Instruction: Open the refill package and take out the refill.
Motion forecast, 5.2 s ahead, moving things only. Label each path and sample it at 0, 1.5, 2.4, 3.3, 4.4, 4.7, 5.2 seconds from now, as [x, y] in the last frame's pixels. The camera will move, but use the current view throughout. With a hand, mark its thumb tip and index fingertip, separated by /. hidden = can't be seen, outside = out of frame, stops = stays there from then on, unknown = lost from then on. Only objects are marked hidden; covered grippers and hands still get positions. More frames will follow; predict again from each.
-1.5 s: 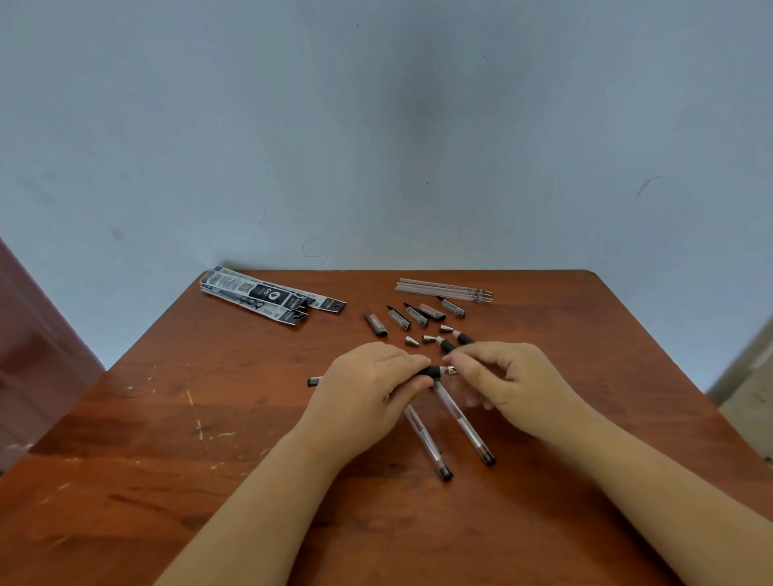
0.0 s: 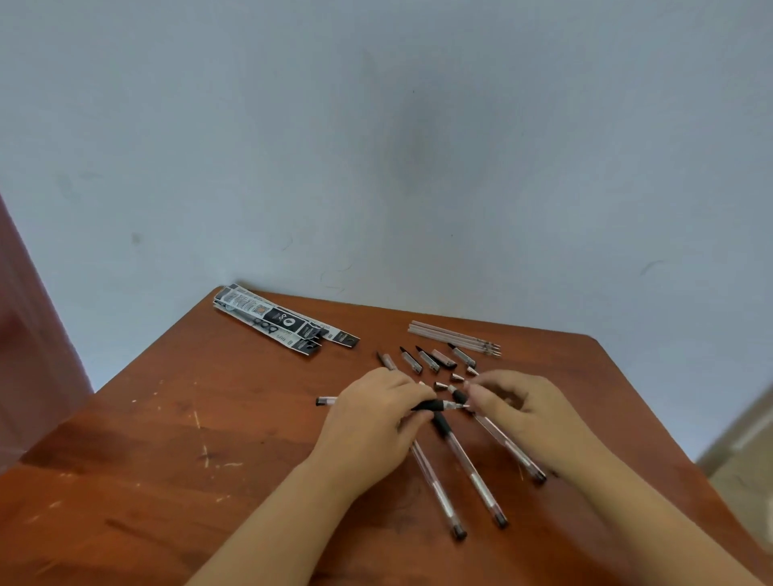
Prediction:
clear pen barrel with black grip: [386, 402] [345, 402] [359, 398] [450, 404] [517, 417] [519, 416] [519, 410]
empty clear refill: [405, 404] [519, 358] [455, 334] [463, 335] [463, 335] [463, 335] hidden
left hand: [431, 424]/[438, 412] [401, 383]/[405, 362] [408, 383]/[410, 367] [410, 385]/[397, 381] [369, 397]/[360, 364] [370, 399]/[362, 365] [290, 390]/[279, 354]
right hand: [460, 385]/[451, 391] [554, 381]/[548, 382] [483, 347]/[478, 343] [480, 400]/[464, 368] [523, 407]/[519, 404] [522, 403]/[517, 397] [354, 359]/[358, 354]

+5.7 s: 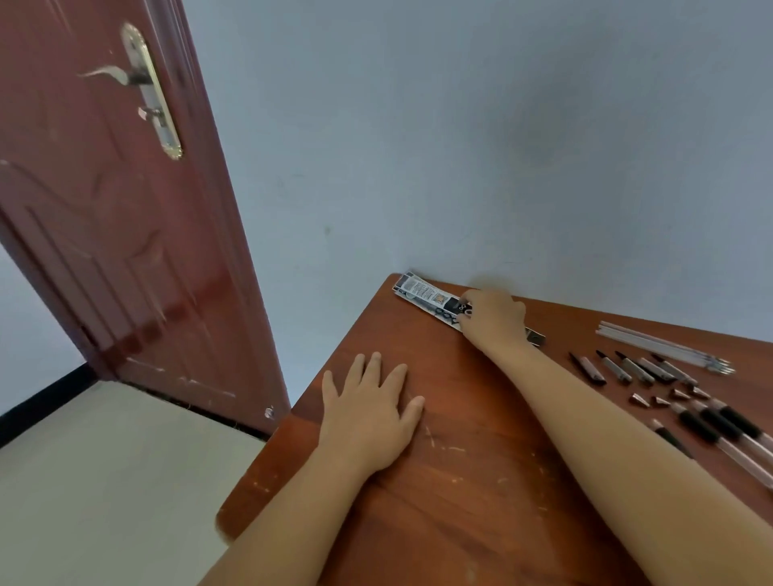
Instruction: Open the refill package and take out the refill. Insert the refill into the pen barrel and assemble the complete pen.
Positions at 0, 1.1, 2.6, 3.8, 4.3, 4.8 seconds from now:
black and white refill package: [449, 301] [532, 470] [541, 471] [440, 383] stops
black ink refill: hidden hidden hidden [620, 434] [592, 480] [524, 428]
left hand: [419, 386]/[405, 350] [597, 428]/[611, 415] [614, 488]/[602, 473] [545, 387]/[530, 367] [631, 496]/[621, 488] [544, 415]/[543, 420]
right hand: [465, 307]/[462, 295] [680, 462]/[657, 427] [665, 491]/[643, 468] [692, 453]/[677, 448] [675, 495]/[649, 492] [703, 461]/[686, 439]

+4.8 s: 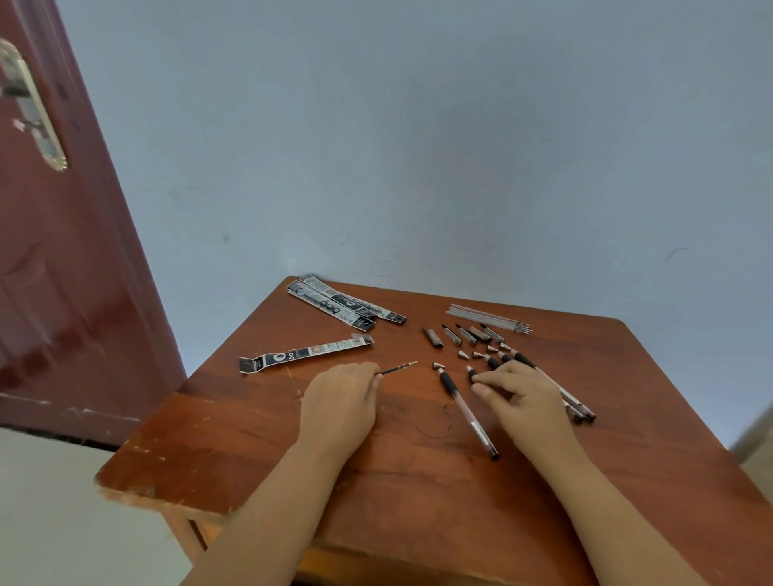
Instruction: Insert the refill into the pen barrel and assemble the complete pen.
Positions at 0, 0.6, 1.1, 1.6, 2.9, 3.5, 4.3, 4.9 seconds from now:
black ink refill: [366, 377] [327, 378] [337, 373] [360, 374] [400, 327] [402, 333] [407, 332] [455, 361]
clear pen barrel with black grip: [467, 413] [467, 413] [467, 413] [466, 413] [488, 372] [496, 368] [494, 366] [479, 364]
left hand: [377, 364]/[382, 371] [337, 355]/[341, 354] [345, 355]/[349, 352] [366, 376]/[370, 371] [404, 326]/[405, 324] [389, 317]/[396, 320] [392, 316]/[401, 318] [442, 346]/[452, 349]
right hand: [474, 380]/[467, 368] [382, 327]/[389, 326] [390, 325]/[396, 324] [441, 393]/[451, 385] [457, 365]/[448, 353] [475, 357]/[465, 341] [471, 358]/[462, 341] [452, 364]/[444, 352]

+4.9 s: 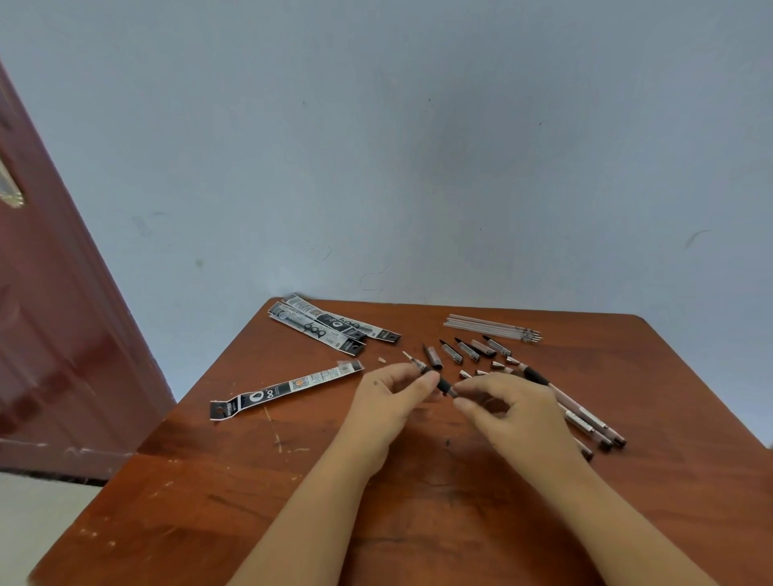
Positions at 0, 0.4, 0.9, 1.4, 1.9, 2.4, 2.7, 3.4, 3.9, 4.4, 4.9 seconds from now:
black ink refill: [453, 390] [374, 356] [374, 388] [383, 392] [385, 394] [389, 396] [391, 394] [390, 392] [389, 393] [388, 394] [364, 387]
clear pen barrel with black grip: [478, 406] [372, 363] [364, 392] [376, 395] [378, 396] [382, 397] [382, 396] [384, 394] [383, 394] [381, 394] [357, 390]
silver pen nose cone: [439, 392] [439, 392] [435, 390] [447, 373] [448, 375] [442, 383] [446, 382] [443, 381] [443, 383] [441, 388] [416, 367]
left hand: [437, 373]/[448, 377] [378, 330]/[393, 322] [402, 359]/[409, 341] [412, 377]/[422, 359] [416, 379]/[425, 357] [425, 380]/[433, 365] [425, 379]/[430, 363] [425, 383]/[433, 365] [425, 380]/[433, 363] [423, 382]/[431, 368] [396, 363]/[400, 344]
right hand: [450, 394]/[440, 380] [453, 390]/[447, 379] [430, 376]/[426, 365] [447, 367]/[437, 353] [447, 368]/[434, 358] [438, 368]/[429, 367] [438, 378]/[426, 358] [437, 372]/[424, 368] [437, 374]/[426, 370] [435, 373]/[427, 381] [448, 366]/[439, 358]

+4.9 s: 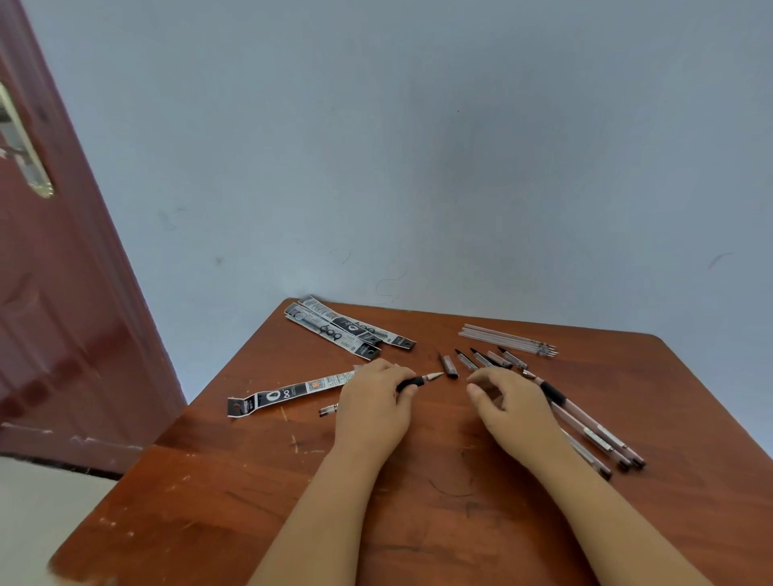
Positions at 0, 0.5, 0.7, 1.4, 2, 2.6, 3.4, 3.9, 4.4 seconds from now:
black ink refill: [382, 393] [356, 390] [359, 389] [393, 397] [412, 412] [402, 407] [285, 457] stops
clear pen barrel with black grip: [376, 395] [349, 393] [353, 393] [387, 399] [407, 412] [398, 408] [280, 463] stops
silver pen nose cone: [434, 376] [404, 361] [408, 363] [445, 386] hidden hidden hidden hidden hidden
clear pen cap with black clip: [448, 365] [444, 361] [442, 364] [470, 386] [466, 409] [457, 404] [328, 411] stops
left hand: [414, 370]/[418, 352] [385, 361]/[388, 348] [388, 362]/[392, 350] [427, 382]/[433, 369] [446, 400]/[457, 388] [438, 393]/[445, 381] [316, 409]/[313, 406] [266, 399]/[253, 373] [255, 412]/[237, 375]
right hand: [467, 376]/[457, 368] [435, 349]/[441, 345] [439, 355]/[439, 348] [475, 384]/[464, 378] [462, 405]/[453, 391] [452, 399]/[442, 381] [430, 418]/[437, 378] [425, 406]/[429, 371] [350, 323]/[365, 320]

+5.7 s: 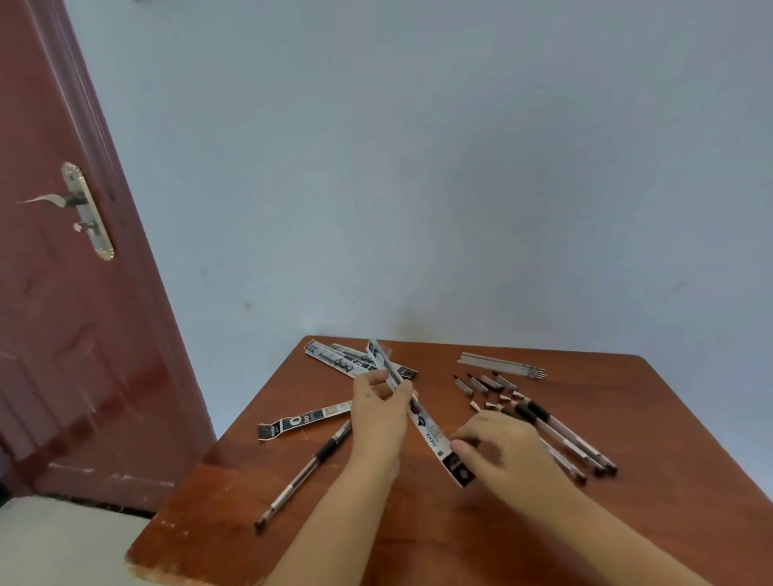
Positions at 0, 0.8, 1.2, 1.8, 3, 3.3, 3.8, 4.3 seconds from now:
black and white refill package: [418, 414] [460, 430] [448, 424] [452, 423] [324, 413] stops
black ink refill: hidden hidden hidden hidden [458, 395] [450, 404] [446, 414] [439, 445]
left hand: [408, 378]/[397, 372] [490, 416]/[501, 392] [476, 409]/[485, 391] [482, 421]/[491, 407] [353, 389]/[358, 380] [343, 401]/[347, 389] [470, 426]/[470, 417] [464, 446]/[466, 450]
right hand: [443, 442]/[439, 441] [511, 391]/[496, 381] [508, 399]/[511, 404] [506, 407]/[500, 406] [505, 403]/[499, 402] [496, 412]/[490, 411] [491, 416]/[484, 419] [480, 437]/[470, 435]

